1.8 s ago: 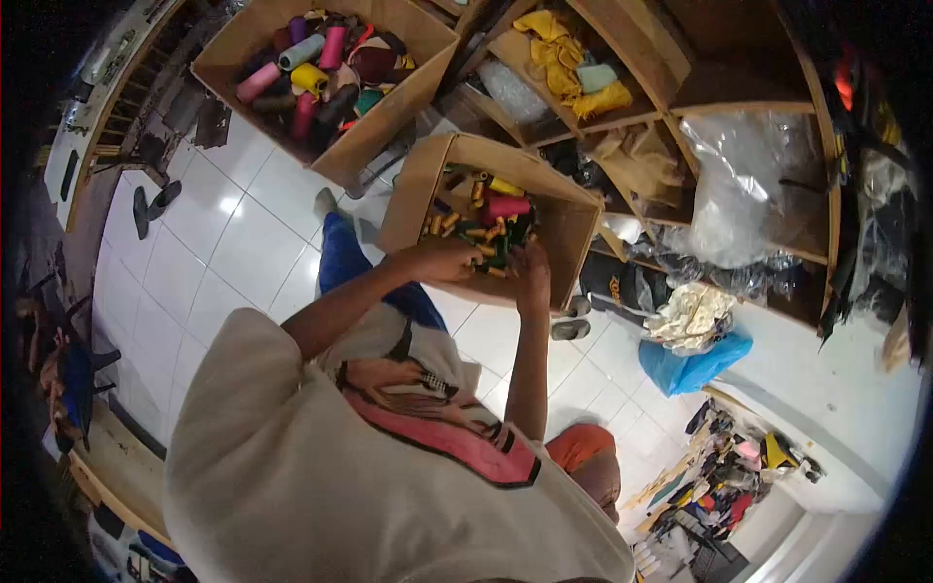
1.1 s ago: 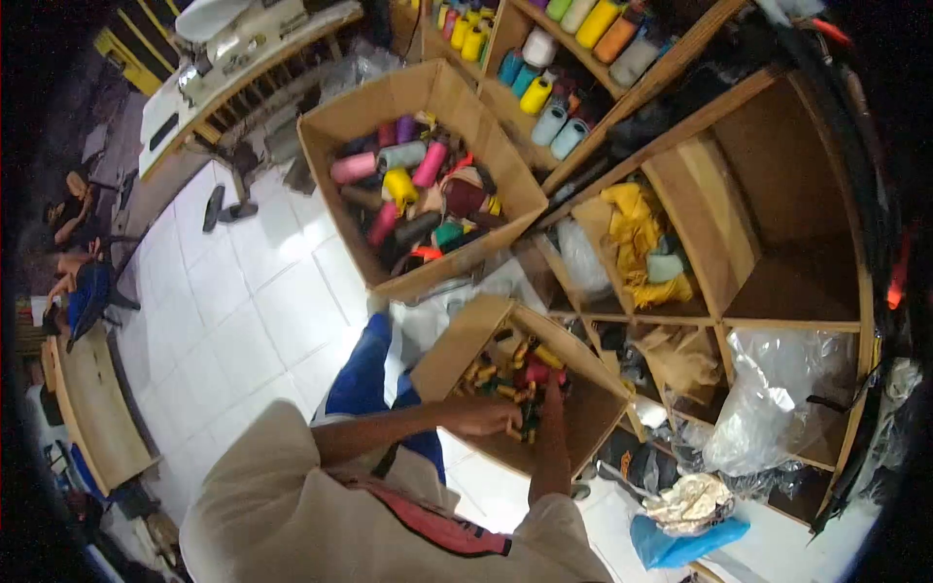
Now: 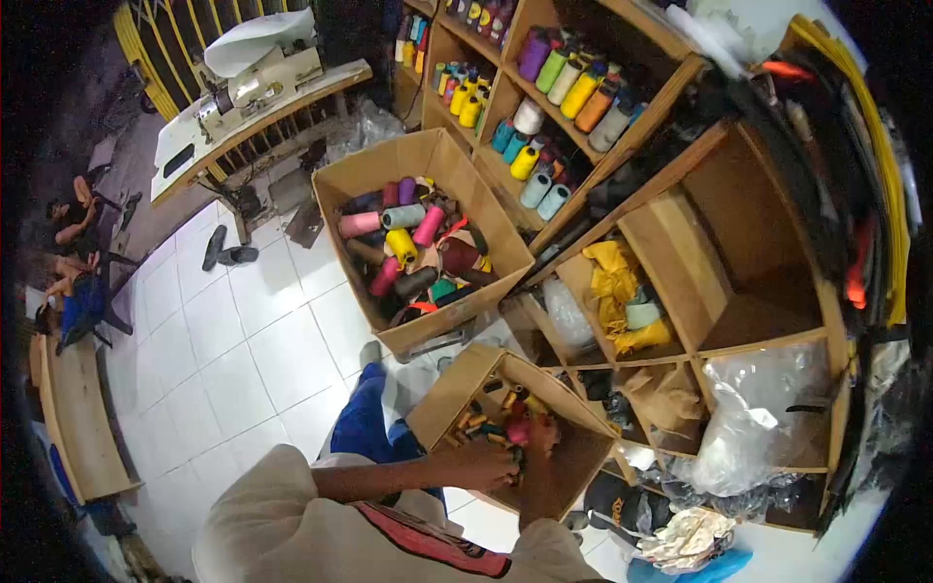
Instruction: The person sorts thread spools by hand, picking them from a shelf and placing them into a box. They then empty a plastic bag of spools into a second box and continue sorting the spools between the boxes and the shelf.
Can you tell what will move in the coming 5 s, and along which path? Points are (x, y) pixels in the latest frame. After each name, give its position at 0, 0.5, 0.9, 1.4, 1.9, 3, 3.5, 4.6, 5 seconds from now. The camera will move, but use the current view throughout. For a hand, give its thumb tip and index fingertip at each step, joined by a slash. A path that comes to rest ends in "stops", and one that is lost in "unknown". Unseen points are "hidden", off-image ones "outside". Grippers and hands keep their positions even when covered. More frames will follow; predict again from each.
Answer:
large pink thread cone: (519, 431) (508, 487) (485, 481) (462, 471) (447, 460) (333, 373) (355, 360) (263, 367) (207, 407)
large black thread cone: hidden (507, 502) (523, 495) (408, 351) hidden hidden hidden (334, 391) (291, 285)
left hand: (502, 483)/(508, 470) (496, 491)/(525, 458) (500, 490)/(510, 475) (481, 471)/(486, 464) (459, 447)/(474, 446) (331, 359)/(336, 362) (365, 364)/(362, 359) (278, 368)/(277, 362) (218, 396)/(220, 388)
right hand: (536, 419)/(542, 423) (526, 482)/(525, 470) (542, 486)/(546, 474) (546, 485)/(548, 463) (460, 458)/(468, 439) (433, 365)/(438, 361) (438, 344)/(445, 342) (343, 420)/(344, 420) (275, 399)/(283, 379)

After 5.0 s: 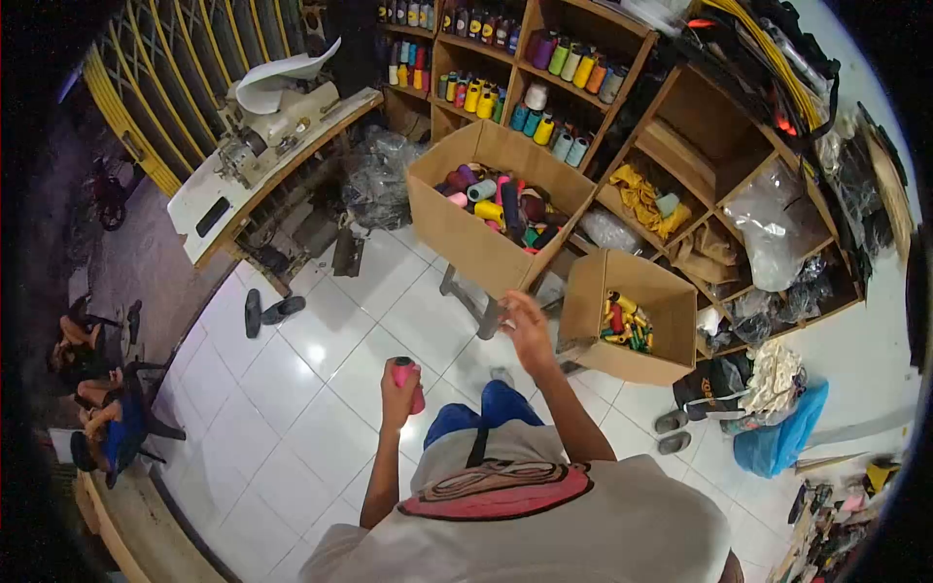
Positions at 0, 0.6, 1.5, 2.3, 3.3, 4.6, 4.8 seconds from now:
large pink thread cone: (408, 385) (528, 272) hidden hidden hidden hidden hidden
large red thread cone: (615, 316) (615, 316) (615, 316) (615, 316) (615, 316) (618, 304) (637, 310)
left hand: (417, 368)/(409, 365) (446, 384)/(435, 356) (600, 328)/(598, 321) (638, 338)/(638, 335) (629, 343)/(628, 343) (629, 321)/(628, 307) (635, 310)/(633, 295)
right hand: (514, 306)/(507, 293) (531, 287)/(516, 280) (662, 332)/(655, 329) (608, 323)/(616, 317) (606, 317)/(611, 300) (622, 306)/(629, 292) (639, 306)/(645, 299)

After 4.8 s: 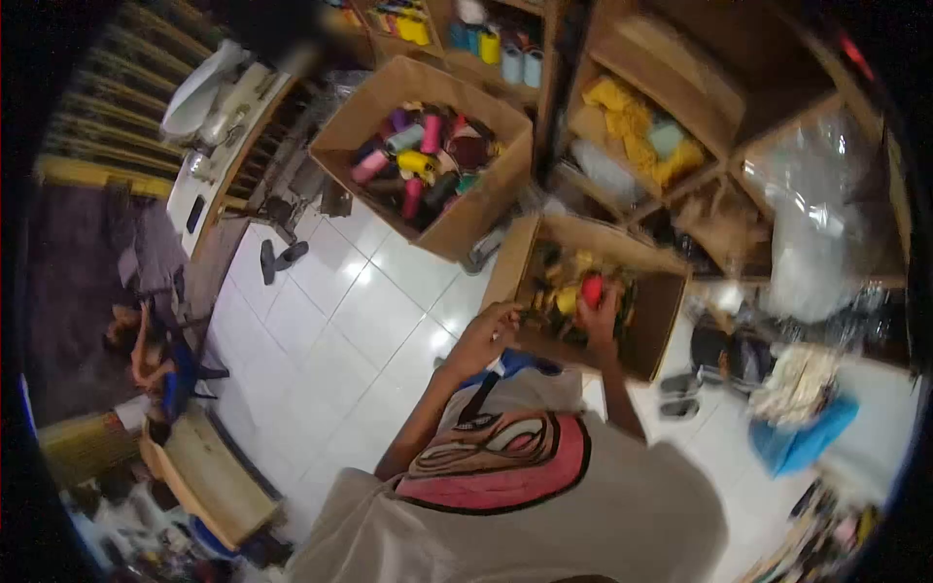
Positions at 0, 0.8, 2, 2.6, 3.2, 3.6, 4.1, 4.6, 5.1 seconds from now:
small cardboard box: (589, 294) (589, 294) (573, 294) (592, 283) (582, 281) (587, 283) (595, 259) stops
large yellow thread cone: (566, 299) (508, 293) (406, 105) stops
large red thread cone: (590, 290) (529, 163) (442, 150) stops
left hand: (514, 332)/(520, 308) (486, 325)/(491, 311) (479, 322)/(481, 315) (514, 322)/(505, 298) (521, 307)/(512, 281) (442, 366)/(441, 359) (432, 409)/(433, 413) (503, 272)/(504, 269) (496, 264)/(501, 274)
right hand: (580, 294)/(595, 282) (565, 276)/(559, 234) (564, 274)/(560, 260) (638, 362)/(660, 355) (637, 356)/(661, 352) (616, 372)/(645, 362) (607, 355)/(627, 342) (615, 353)/(637, 337) (617, 342)/(632, 327)

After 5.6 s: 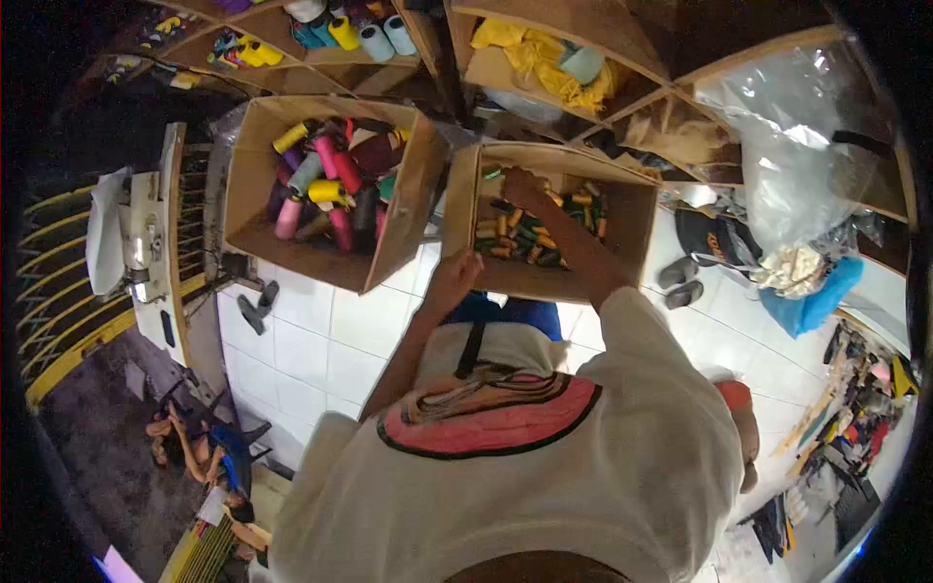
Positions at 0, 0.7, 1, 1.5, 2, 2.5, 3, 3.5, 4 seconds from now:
small green thread spool: (491, 172) hidden hidden hidden (510, 178) (472, 134) (498, 88) outside outside
small dark navy thread spool: hidden hidden hidden (526, 210) (510, 220) (491, 187) (513, 86) outside outside
left hand: (478, 263)/(476, 268) (466, 277)/(468, 281) (458, 287)/(458, 286) (465, 262)/(469, 252) (479, 231)/(486, 197) (420, 193)/(443, 193) (452, 113)/(467, 123) outside outside
right hand: (505, 192)/(505, 179) (499, 191)/(506, 180) (488, 202)/(493, 192) (515, 217)/(526, 203) (481, 244)/(483, 214) (485, 214)/(487, 203) (486, 113)/(517, 71) outside outside

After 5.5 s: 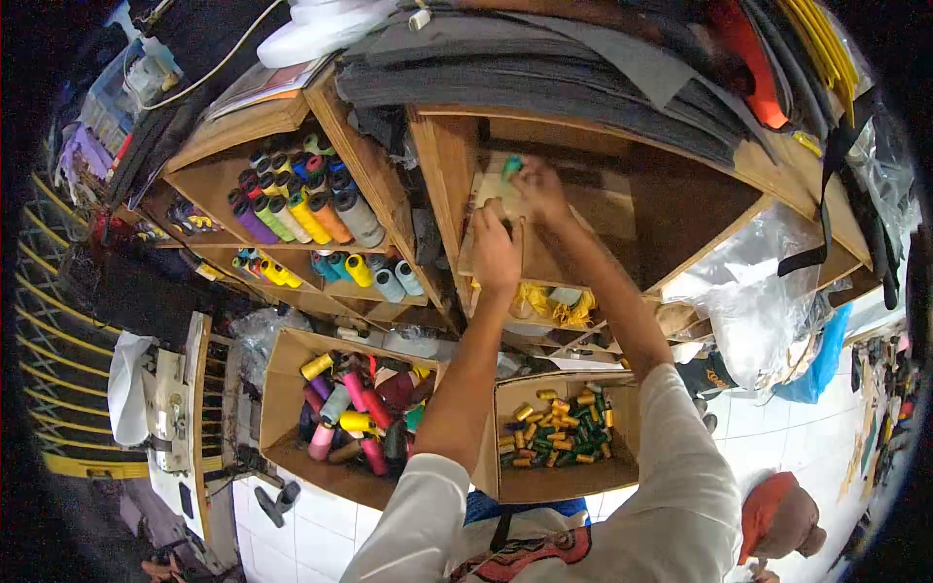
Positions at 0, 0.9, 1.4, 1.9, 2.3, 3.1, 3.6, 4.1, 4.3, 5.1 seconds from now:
left hand: (517, 220)/(491, 204) (512, 222)/(499, 210) (515, 223)/(502, 213) (519, 223)/(503, 221) (533, 272)/(531, 261) (558, 446)/(562, 439) (565, 437)/(570, 418) (574, 432)/(569, 424) (590, 432)/(589, 426) (551, 465)/(564, 440)
right hand: (509, 177)/(514, 175) (500, 139)/(506, 129) (495, 157)/(504, 148) (576, 440)/(569, 416) (614, 489)/(619, 470) (654, 488)/(653, 469) (669, 471)/(667, 457) (651, 480)/(648, 469) (641, 476)/(638, 465) (578, 466)/(581, 443)

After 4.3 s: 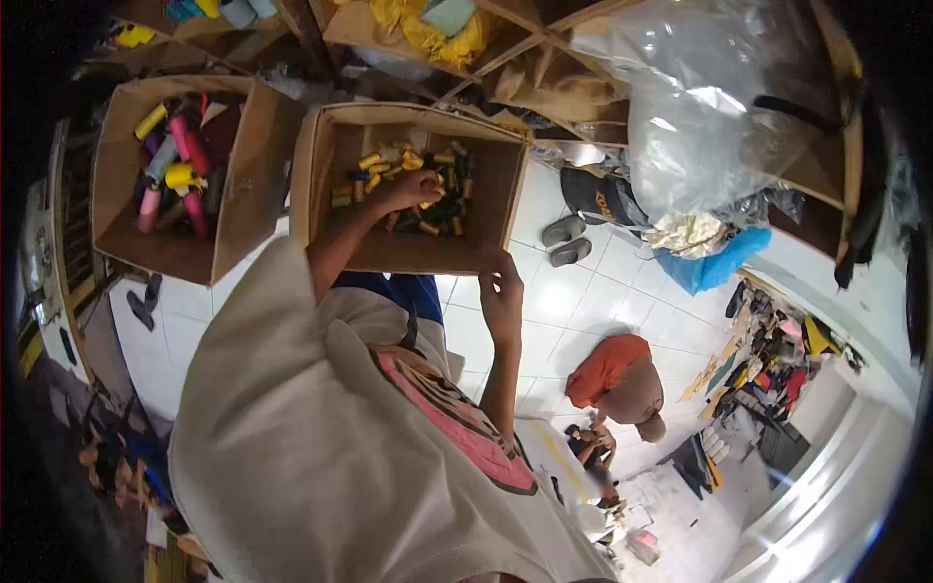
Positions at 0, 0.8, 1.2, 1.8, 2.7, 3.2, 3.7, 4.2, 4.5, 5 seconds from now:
small yellow thread spool: hidden (336, 226) (333, 229) (309, 195) outside outside hidden hidden hidden hidden
small yellow thread spool: hidden (336, 209) (300, 204) outside outside outside outside outside outside outside
left hand: (439, 196)/(440, 189) (322, 204)/(351, 168) (283, 203)/(318, 166) outside outside outside outside outside outside outside
right hand: (484, 267)/(483, 251) (369, 215)/(381, 179) (374, 216)/(372, 180) (367, 184)/(364, 132) outside outside outside outside outside outside

